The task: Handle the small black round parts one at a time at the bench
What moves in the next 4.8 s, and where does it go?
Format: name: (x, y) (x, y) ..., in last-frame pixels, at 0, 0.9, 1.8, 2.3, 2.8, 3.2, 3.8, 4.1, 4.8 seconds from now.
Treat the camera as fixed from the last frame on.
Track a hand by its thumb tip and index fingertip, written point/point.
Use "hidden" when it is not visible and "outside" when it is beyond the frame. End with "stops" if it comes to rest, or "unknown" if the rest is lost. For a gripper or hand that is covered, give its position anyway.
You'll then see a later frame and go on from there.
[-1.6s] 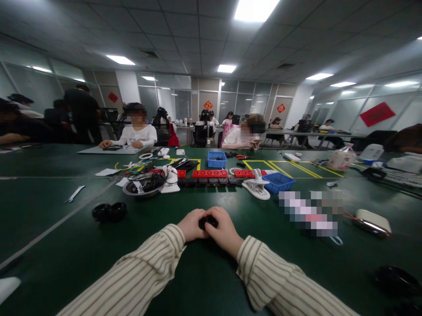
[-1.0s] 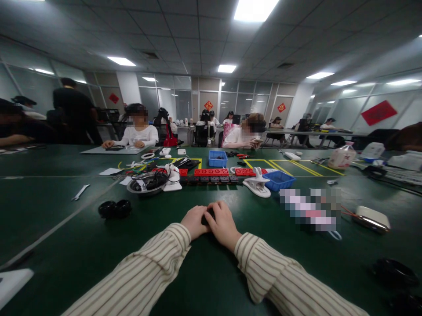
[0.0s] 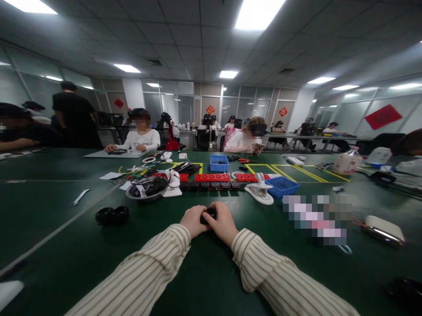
left hand: (210, 225)/(208, 213) (212, 228)/(210, 214) (211, 229)/(213, 216) (208, 230)/(210, 222) (210, 228)/(213, 218) (209, 229)/(211, 222) (211, 232)/(215, 214) (209, 229)/(211, 219) (211, 230)/(213, 218)
right hand: (206, 214)/(209, 209) (206, 213)/(209, 209) (207, 216)/(209, 213) (207, 222)/(204, 220) (205, 218)/(206, 209) (207, 222)/(204, 219) (206, 214)/(209, 208) (206, 216)/(207, 214) (205, 217)/(207, 208)

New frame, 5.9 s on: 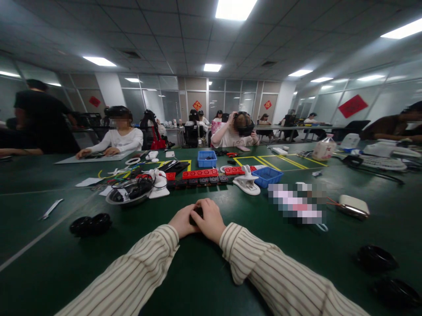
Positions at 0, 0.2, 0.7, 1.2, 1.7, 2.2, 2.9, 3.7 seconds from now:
left hand: (200, 227)/(202, 210) (200, 226)/(200, 214) (197, 228)/(200, 219) (200, 228)/(201, 215) (199, 227)/(200, 219) (201, 229)/(202, 214) (195, 228)/(198, 221) (197, 228)/(200, 219)
right hand: (193, 212)/(196, 207) (194, 212)/(197, 207) (196, 221)/(192, 220) (193, 212)/(197, 206) (195, 219)/(193, 220) (193, 213)/(196, 208) (195, 222)/(191, 221) (193, 217)/(195, 217)

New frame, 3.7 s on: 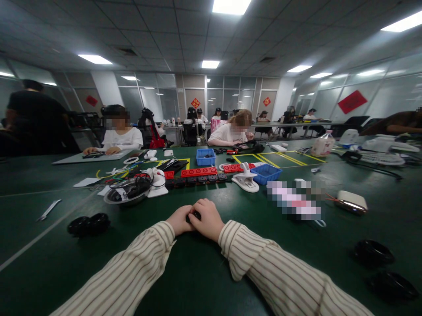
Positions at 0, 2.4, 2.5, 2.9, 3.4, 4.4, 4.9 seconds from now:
black round base part: (190, 219) hidden (63, 249) stops
black round ring cap: (196, 214) (207, 204) (207, 204) (207, 208) (211, 205) (107, 247) (40, 238)
right hand: (192, 215)/(193, 215) (200, 208)/(205, 206) (200, 209)/(205, 204) (207, 194)/(210, 192) (214, 189)/(216, 190) (209, 196)/(211, 197) (209, 194)/(211, 200)

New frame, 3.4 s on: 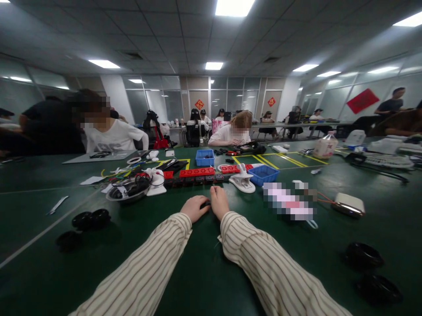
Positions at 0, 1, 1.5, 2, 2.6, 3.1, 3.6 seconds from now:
black round ring cap: (206, 205) (105, 241) (47, 230) (62, 234) (53, 242) stops
left hand: (209, 207)/(210, 200) (117, 240)/(119, 227) (64, 226)/(44, 222) (74, 232)/(70, 226) (108, 241)/(98, 222) (213, 216)/(203, 204) (214, 219)/(205, 205)
right hand: (210, 189)/(211, 190) (204, 195)/(207, 197) (205, 194)/(207, 200) (204, 195)/(206, 200) (203, 196)/(206, 198) (219, 193)/(219, 195) (344, 192)/(352, 203)

